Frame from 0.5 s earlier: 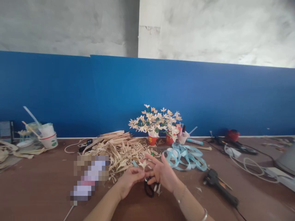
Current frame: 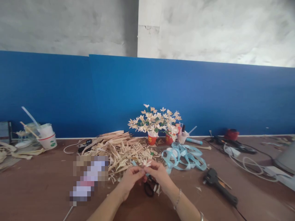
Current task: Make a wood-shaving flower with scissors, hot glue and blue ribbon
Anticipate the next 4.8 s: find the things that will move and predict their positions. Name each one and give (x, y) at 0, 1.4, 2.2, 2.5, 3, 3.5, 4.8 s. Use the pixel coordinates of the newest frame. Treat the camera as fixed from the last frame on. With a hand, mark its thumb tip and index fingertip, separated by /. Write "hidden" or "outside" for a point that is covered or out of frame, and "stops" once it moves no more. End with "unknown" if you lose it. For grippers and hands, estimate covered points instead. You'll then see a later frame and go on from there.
black hot glue gun: (214, 181) (219, 175) (231, 172) (235, 171) (207, 164) (162, 168) (155, 172)
small wood-shaving flower: (147, 165) (146, 172) (146, 172) (146, 172) (146, 172) (145, 167) (145, 169)
left hand: (146, 170)/(146, 176) (146, 171)/(144, 174) (145, 170)/(144, 173) stops
right hand: (144, 168)/(145, 170) (222, 181)/(224, 179) unknown

